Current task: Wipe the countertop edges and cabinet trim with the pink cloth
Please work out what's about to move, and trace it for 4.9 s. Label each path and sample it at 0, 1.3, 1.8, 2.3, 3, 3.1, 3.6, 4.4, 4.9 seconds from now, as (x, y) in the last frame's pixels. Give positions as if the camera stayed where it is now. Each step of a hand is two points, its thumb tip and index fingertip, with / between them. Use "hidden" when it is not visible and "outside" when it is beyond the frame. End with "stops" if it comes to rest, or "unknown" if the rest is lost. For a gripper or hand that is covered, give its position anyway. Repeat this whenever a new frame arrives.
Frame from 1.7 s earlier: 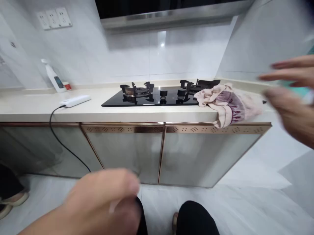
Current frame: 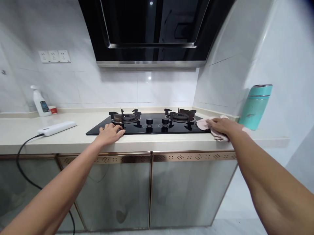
pink cloth: (218, 128) (230, 132) (263, 144) (176, 145) (209, 139) (203, 142) (147, 141) (152, 136) (132, 136)
left hand: (124, 130)/(122, 130) (122, 130)/(122, 130) (125, 130)/(122, 130) (123, 130)/(122, 129) (121, 131)/(121, 131) (120, 131)/(120, 132) (116, 127)/(117, 127) (114, 127)/(115, 131) (112, 122)/(113, 120)
right hand: (205, 122)/(209, 122) (227, 124)/(229, 123) (259, 133)/(268, 131) (164, 142)/(166, 138) (198, 133)/(207, 122) (192, 133)/(198, 126) (130, 133)/(132, 130) (150, 134)/(147, 127) (119, 131)/(117, 128)

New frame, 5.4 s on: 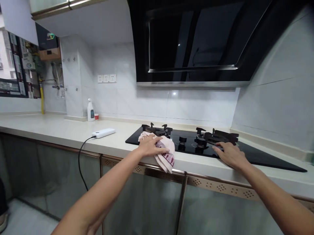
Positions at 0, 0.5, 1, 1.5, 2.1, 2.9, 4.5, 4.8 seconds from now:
pink cloth: (161, 149) (174, 145) (139, 137) (155, 144) (188, 160) hidden (110, 150) (109, 148)
left hand: (170, 151)/(164, 139) (179, 143)/(174, 139) (142, 134)/(139, 133) unknown
right hand: (211, 145)/(211, 144) (204, 148)/(202, 149) stops

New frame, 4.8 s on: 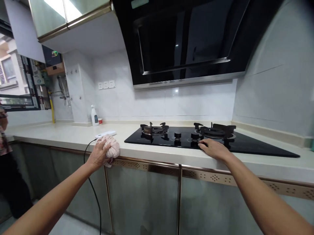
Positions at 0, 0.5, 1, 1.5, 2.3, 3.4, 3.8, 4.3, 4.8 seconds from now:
pink cloth: (110, 149) (134, 153) (196, 159) (181, 139) (165, 145) (281, 157) (176, 150) (163, 153) (268, 164)
left hand: (108, 157)/(111, 146) (135, 159)/(136, 147) (197, 167)/(195, 153) (181, 147)/(177, 132) (153, 139)/(155, 142) (154, 139)/(154, 140) stops
right hand: (200, 144)/(198, 144) (200, 143)/(198, 144) (201, 143)/(200, 144) (201, 144)/(199, 144) (165, 143)/(163, 137) (278, 158)/(277, 155) (177, 162)/(169, 147) (161, 159)/(161, 147) (271, 174)/(275, 159)

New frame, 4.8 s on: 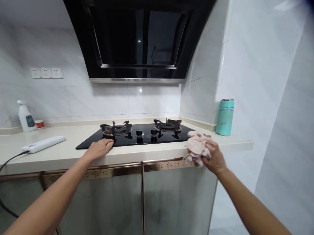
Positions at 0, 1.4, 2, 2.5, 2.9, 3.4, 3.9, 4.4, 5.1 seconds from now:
pink cloth: (197, 148) (124, 159) (131, 159) (142, 157) (132, 157) (71, 162) (52, 166) (126, 159) (141, 177)
left hand: (112, 142)/(114, 142) (108, 137)/(111, 137) (142, 166)/(140, 145) (156, 157)/(151, 146) (138, 151)/(136, 147) (70, 149)/(73, 149) (50, 159)/(47, 156) (137, 165)/(130, 150) (137, 181)/(141, 177)
right hand: (199, 155)/(200, 144) (120, 153)/(119, 139) (142, 143)/(138, 142) (163, 140)/(163, 140) stops

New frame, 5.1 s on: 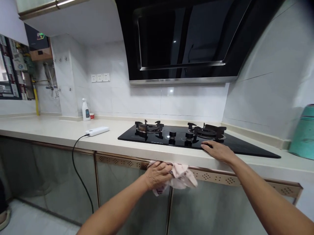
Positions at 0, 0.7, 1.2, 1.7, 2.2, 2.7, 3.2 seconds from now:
pink cloth: (173, 176) (100, 165) (154, 176) (154, 177) (168, 187) (196, 198) (167, 175)
left hand: (168, 179)/(172, 176) (104, 165)/(97, 160) (161, 185)/(156, 176) (155, 187)/(149, 177) (170, 201)/(162, 186) (179, 206)/(168, 187) (157, 189)/(158, 185)

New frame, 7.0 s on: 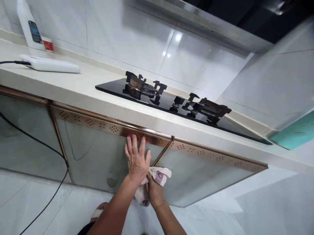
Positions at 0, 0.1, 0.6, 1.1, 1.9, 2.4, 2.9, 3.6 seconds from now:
pink cloth: (152, 183) (148, 188) (172, 154) (149, 184) (159, 176) (119, 155) (129, 170) (138, 182)
left hand: (147, 151)/(144, 137) (147, 151)/(144, 138) (144, 153)/(142, 139) (143, 152)/(141, 140) (167, 189)/(159, 158) (117, 149)/(96, 138) unknown
right hand: (148, 184)/(145, 174) (145, 189)/(141, 178) (170, 156)/(173, 148) (144, 183)/(141, 176) (162, 164)/(164, 166) (179, 167)/(179, 158) (172, 159)/(189, 157) (179, 164)/(187, 158)

